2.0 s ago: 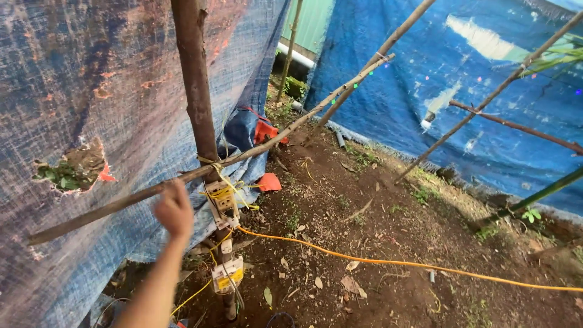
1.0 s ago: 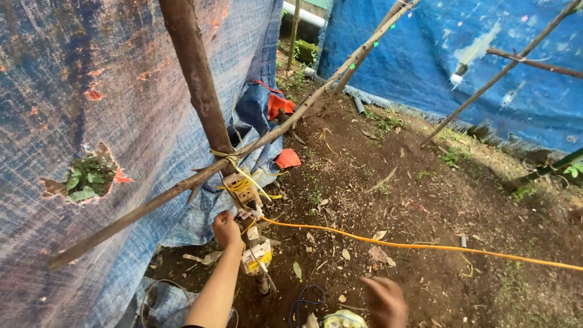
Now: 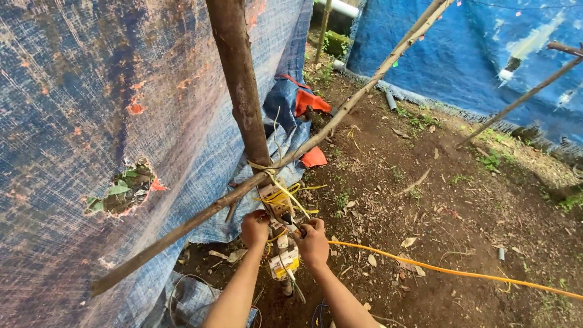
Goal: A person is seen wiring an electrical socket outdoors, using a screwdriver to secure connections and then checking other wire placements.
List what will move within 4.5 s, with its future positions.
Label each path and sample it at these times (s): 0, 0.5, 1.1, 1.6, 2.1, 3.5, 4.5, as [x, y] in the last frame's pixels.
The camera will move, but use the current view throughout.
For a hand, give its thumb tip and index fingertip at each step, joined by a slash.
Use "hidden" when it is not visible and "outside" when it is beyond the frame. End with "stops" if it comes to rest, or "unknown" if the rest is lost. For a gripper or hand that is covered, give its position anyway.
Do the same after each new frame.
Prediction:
orange power cable: [442, 270] [434, 259] [445, 256] [446, 249] [441, 264] hidden hidden
black-handled screwdriver: [299, 229] [293, 229] [293, 231] [301, 227] [296, 229] hidden [316, 245]
left hand: [266, 219]/[261, 218] [264, 217]/[262, 211] [269, 221]/[261, 214] [274, 216]/[262, 210] [273, 219]/[262, 212] [280, 246]/[275, 242] [267, 209]/[261, 208]
right hand: [292, 235]/[300, 229] [289, 234]/[299, 228] [288, 233]/[298, 232] [297, 229]/[303, 226] [293, 232]/[301, 230] [386, 318]/[386, 323] [298, 218]/[298, 226]

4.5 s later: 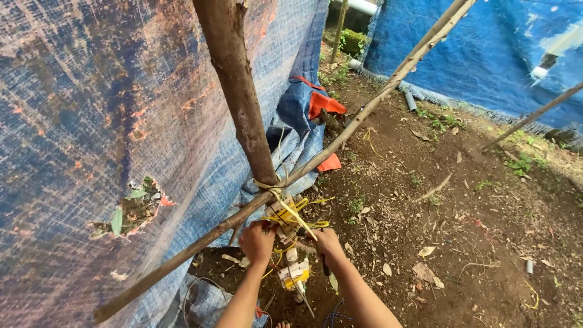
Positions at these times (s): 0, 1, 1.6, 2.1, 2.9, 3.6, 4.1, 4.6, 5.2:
black wire string lights with small bulbs: [392, 91] [352, 115] [374, 113] [382, 109] [390, 80] [395, 79] [406, 75] [411, 74] [424, 61]
black-handled screwdriver: [324, 262] [318, 296] [327, 267] [336, 239] hidden hidden hidden hidden hidden
left hand: [275, 224]/[269, 222] [206, 218]/[209, 215] [150, 253]/[160, 248] [259, 305]/[279, 297] [315, 125]/[321, 127] [307, 138]/[307, 138] [315, 131]/[313, 129] [321, 153]/[326, 149] [417, 120]/[417, 121]
right hand: [306, 234]/[306, 242] [292, 266]/[290, 271] [268, 202]/[267, 186] [326, 206]/[325, 211] [396, 290]/[390, 290] [409, 211]/[399, 214] [414, 177]/[402, 182] [413, 177]/[405, 181] [429, 156]/[415, 165]

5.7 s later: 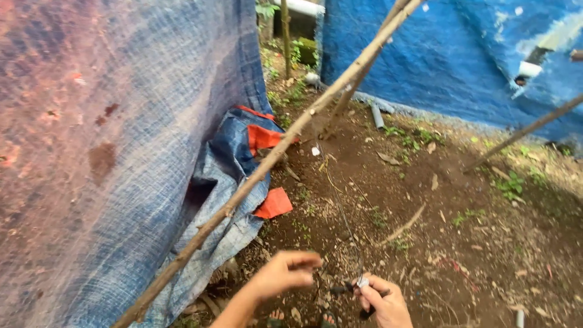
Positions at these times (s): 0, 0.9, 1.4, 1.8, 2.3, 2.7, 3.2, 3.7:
black wire string lights with small bulbs: [326, 173] [318, 123] [388, 88] [397, 74] [417, 56] [412, 55] [412, 56] [417, 51]
black-handled screwdriver: [366, 312] [376, 214] [381, 172] [403, 114] hidden hidden hidden hidden
left hand: [316, 277]/[323, 256] [316, 95]/[324, 93] [368, 161]/[373, 164] unknown
right hand: [360, 282]/[358, 290] [349, 238]/[345, 248] [376, 143]/[366, 149] [393, 92]/[389, 96] [424, 97]/[429, 107] [424, 94]/[418, 102] [421, 90]/[416, 94] [421, 90]/[420, 94]

